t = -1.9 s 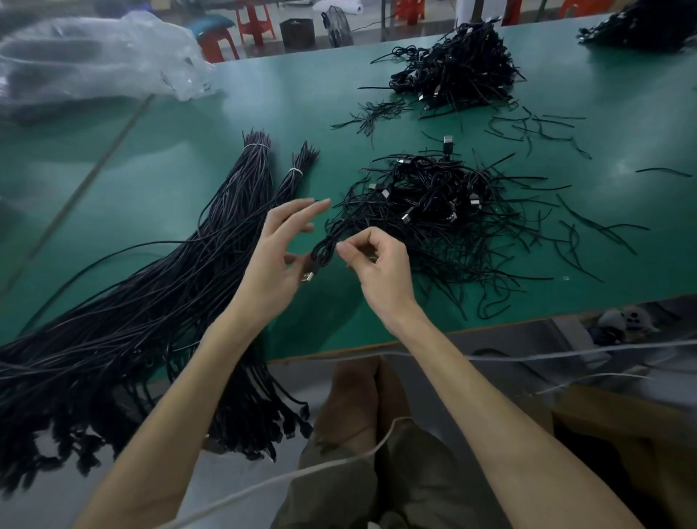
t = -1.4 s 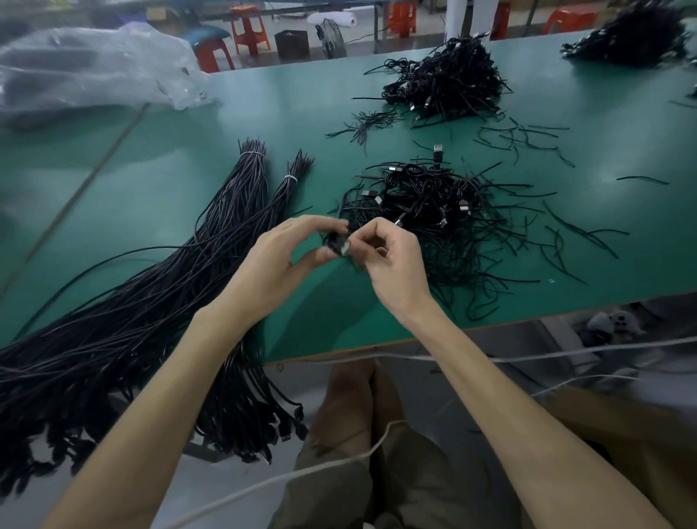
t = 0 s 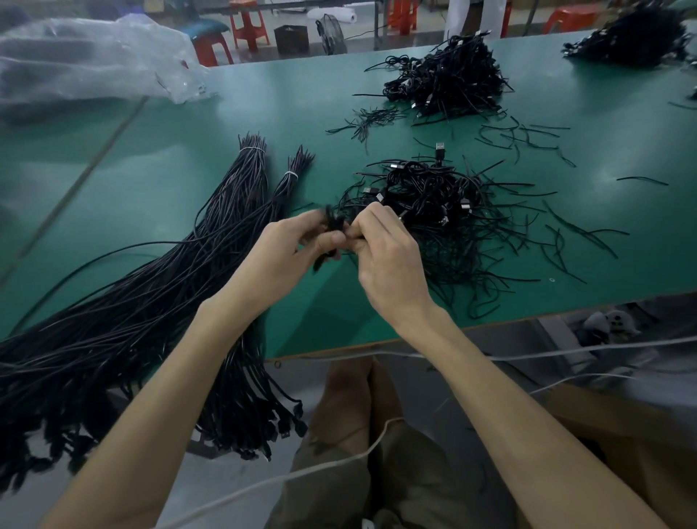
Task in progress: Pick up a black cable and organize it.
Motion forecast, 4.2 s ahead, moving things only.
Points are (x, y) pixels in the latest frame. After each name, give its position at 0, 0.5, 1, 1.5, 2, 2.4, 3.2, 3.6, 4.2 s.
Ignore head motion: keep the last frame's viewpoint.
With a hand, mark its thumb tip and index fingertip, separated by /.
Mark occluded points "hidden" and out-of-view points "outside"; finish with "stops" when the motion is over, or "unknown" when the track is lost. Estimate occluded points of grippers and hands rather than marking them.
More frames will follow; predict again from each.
black USB cable: (331, 232) (332, 247) (396, 172) (394, 195) hidden hidden hidden hidden hidden
black USB cable: hidden hidden hidden hidden (329, 264) (308, 293) (366, 229) (364, 151) (349, 253)
left hand: (338, 233)/(339, 242) (322, 231)/(334, 240) (272, 238)/(264, 230) (270, 237)/(259, 243) (320, 255)/(309, 280) (295, 249)/(297, 274) (298, 250)/(297, 299) (319, 180)/(325, 219) (334, 239)/(345, 272)
right hand: (363, 239)/(358, 242) (370, 244)/(356, 255) (394, 178)/(397, 190) (386, 205)/(392, 197) (339, 243)/(336, 226) (325, 255)/(309, 258) (467, 185)/(461, 170) (402, 225)/(401, 217) (384, 256)/(370, 267)

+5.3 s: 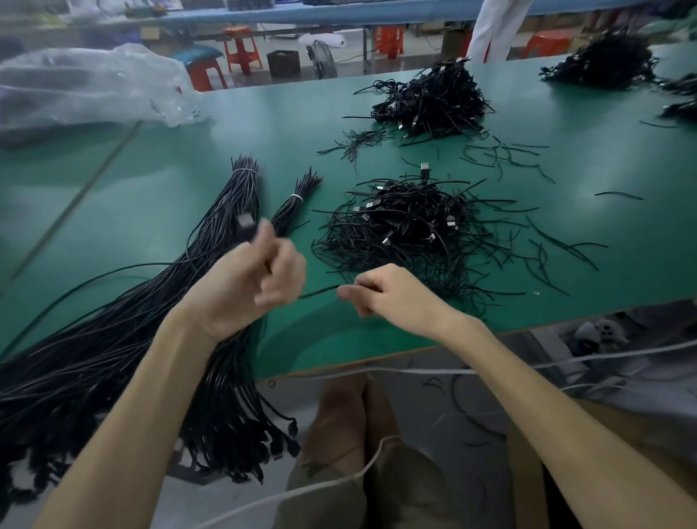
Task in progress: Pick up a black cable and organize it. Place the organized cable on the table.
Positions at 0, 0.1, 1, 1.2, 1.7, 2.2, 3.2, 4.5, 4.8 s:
black USB cable: (300, 292) (313, 307) (282, 257) (322, 284) (310, 251) (281, 258) (287, 263) stops
left hand: (280, 220)/(285, 275) (330, 292)/(327, 344) (252, 193)/(289, 219) (344, 272)/(335, 322) (328, 245)/(345, 227) (244, 203)/(264, 215) (274, 224)/(322, 220) (309, 257)/(339, 270) (309, 269)/(339, 264)
right hand: (334, 285)/(365, 316) (343, 268)/(377, 302) (322, 251)/(359, 292) (330, 243)/(365, 279) (322, 218)/(328, 274) (327, 260)/(359, 301) (301, 249)/(323, 301) (297, 287)/(297, 248) (297, 294)/(287, 249)

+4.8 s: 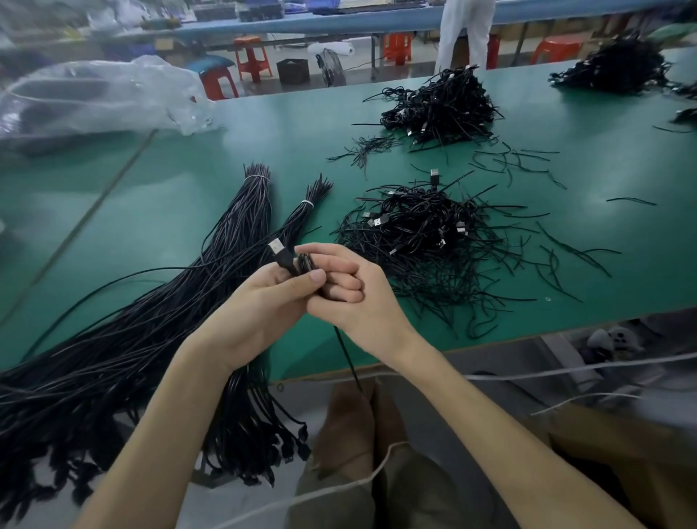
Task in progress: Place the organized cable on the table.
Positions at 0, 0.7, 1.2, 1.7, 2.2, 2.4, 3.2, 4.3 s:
black USB cable: (307, 268) (331, 262) (342, 279) (341, 273) (343, 274) (341, 277) (331, 281) (338, 274)
left hand: (324, 274)/(353, 269) (348, 262)/(374, 271) (360, 272)/(380, 279) (360, 268)/(379, 274) (358, 273)/(378, 274) (356, 275)/(376, 275) (345, 276)/(361, 281) (351, 265)/(370, 270)
right hand: (311, 299)/(302, 255) (322, 284)/(327, 244) (334, 293)/(334, 265) (340, 287)/(338, 261) (343, 292)/(341, 261) (341, 295)/(334, 263) (322, 309)/(323, 268) (339, 298)/(334, 255)

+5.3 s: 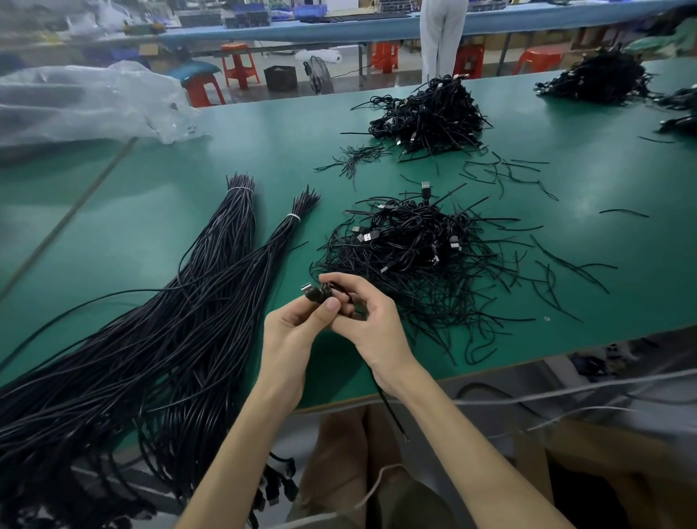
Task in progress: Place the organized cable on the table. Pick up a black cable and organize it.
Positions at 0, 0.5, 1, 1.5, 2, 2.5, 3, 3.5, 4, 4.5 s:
black USB cable: (333, 293) (322, 291) (323, 296) (318, 303) (309, 303) (301, 296) (298, 297) (303, 296) (323, 306) (288, 268)
left hand: (336, 302)/(345, 296) (309, 296)/(324, 294) (312, 295)/(308, 298) (314, 299)/(318, 296) (308, 295)/(311, 293) (307, 289)/(316, 302) (304, 292)/(316, 300) (284, 271)/(281, 233) (306, 312)/(311, 316) (275, 273)/(280, 298)
right hand: (323, 315)/(322, 279) (313, 314)/(320, 285) (323, 306)/(320, 292) (325, 313)/(316, 309) (303, 315)/(315, 324) (313, 315)/(317, 331) (310, 314)/(315, 331) (326, 310)/(325, 327) (330, 306)/(330, 326) (386, 240)/(387, 247)

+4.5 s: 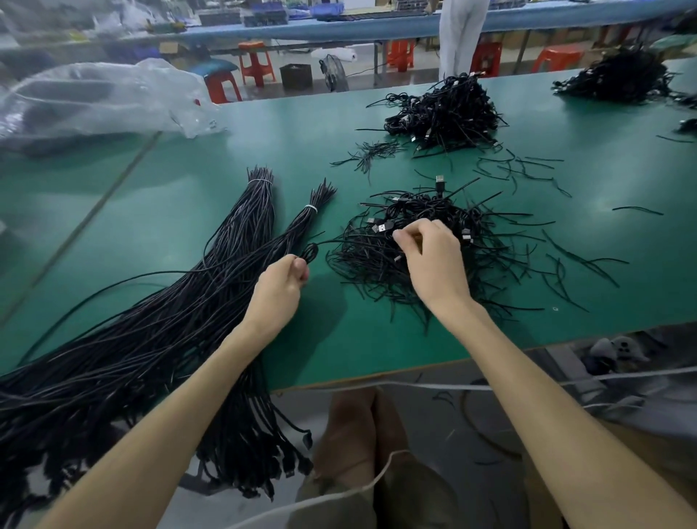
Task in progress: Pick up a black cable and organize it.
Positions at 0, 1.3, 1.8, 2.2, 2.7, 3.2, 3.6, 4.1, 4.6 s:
black USB cable: (307, 254) (320, 260) (323, 267) (314, 272) (309, 273) (296, 272) (301, 275) (312, 276) (317, 275)
black twist tie: (394, 233) (316, 274) (319, 279) (307, 282) (303, 284) (304, 276) (308, 283) (320, 279) (325, 273)
left hand: (295, 259)/(299, 282) (313, 262)/(307, 287) (315, 261)/(311, 288) (302, 269)/(302, 293) (297, 256)/(301, 291) (291, 255)/(292, 292) (297, 260)/(293, 298) (306, 262)/(312, 276) (296, 295)/(326, 242)
right hand: (402, 229)/(402, 237) (316, 276)/(330, 277) (316, 279)/(333, 278) (304, 285)/(315, 259) (297, 286)/(310, 267) (302, 292)/(308, 276) (312, 288)/(314, 288) (328, 277)/(331, 282) (331, 275)/(336, 282)

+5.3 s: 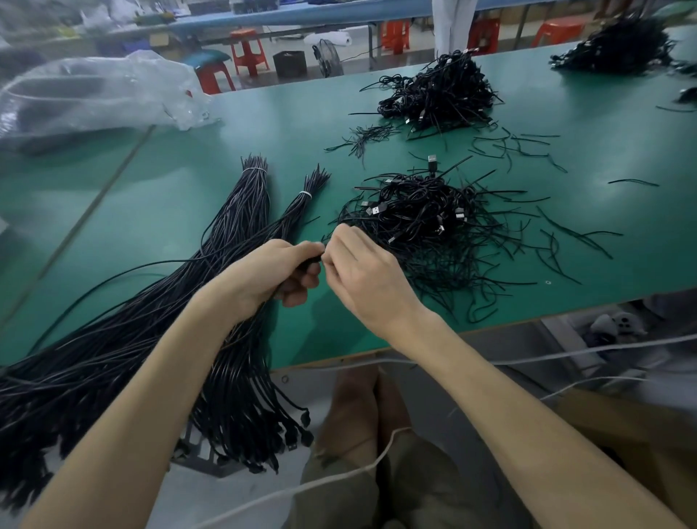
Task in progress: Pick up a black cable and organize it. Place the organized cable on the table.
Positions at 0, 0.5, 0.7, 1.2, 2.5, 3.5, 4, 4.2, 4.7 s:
black USB cable: (316, 260) (332, 259) (320, 260) (307, 289) (398, 209) (410, 199) stops
black USB cable: hidden hidden hidden hidden hidden (330, 276) (309, 270) (330, 248) (350, 239)
left hand: (325, 246)/(312, 272) (321, 259)/(340, 247) (326, 270)/(338, 255) (333, 275)/(318, 299) (255, 234)/(252, 238) (322, 272)/(315, 289) (275, 252)/(284, 228) (292, 250)/(296, 236) (309, 263)/(314, 278)
right hand: (337, 248)/(336, 263) (353, 257)/(356, 265) (348, 256)/(352, 261) (336, 271)/(342, 289) (391, 225)/(394, 204) (328, 281)/(319, 280) (375, 254)/(356, 249) (421, 211)/(398, 219) (429, 224)/(414, 225)

